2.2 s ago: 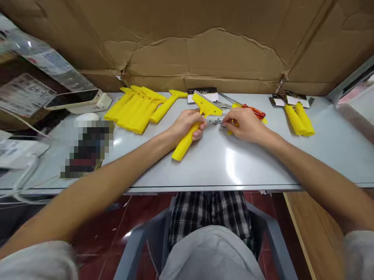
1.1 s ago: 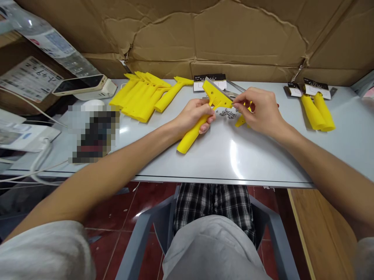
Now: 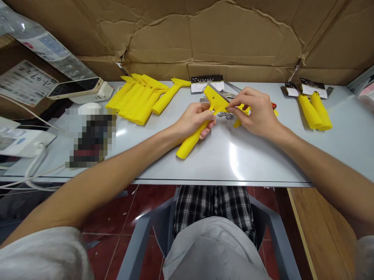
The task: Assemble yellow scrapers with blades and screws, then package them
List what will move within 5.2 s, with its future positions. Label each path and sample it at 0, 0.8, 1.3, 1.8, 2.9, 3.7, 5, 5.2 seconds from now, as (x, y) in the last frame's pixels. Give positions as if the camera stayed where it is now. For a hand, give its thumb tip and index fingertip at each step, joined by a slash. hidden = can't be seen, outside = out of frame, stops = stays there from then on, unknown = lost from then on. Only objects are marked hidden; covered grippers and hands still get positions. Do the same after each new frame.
yellow scraper with blade: (203, 124) (204, 125) (203, 125) (204, 125) (199, 119) stops
red-handled screwdriver: (250, 96) (250, 96) (250, 96) (250, 96) (250, 96) (254, 96) (289, 60) (289, 60)
small metal screw: (226, 109) (226, 110) (226, 110) (226, 110) (221, 101) (218, 98) stops
left hand: (215, 119)/(211, 116) (217, 120)/(213, 118) (217, 120)/(214, 117) (217, 120)/(214, 118) (212, 111)/(204, 108) (209, 108)/(202, 105) stops
right hand: (230, 108)/(228, 108) (229, 109)/(229, 110) (229, 109)/(229, 110) (231, 109)/(230, 110) (263, 86)/(267, 90) (254, 101)/(258, 100) (312, 47)/(334, 30) (313, 48)/(334, 31)

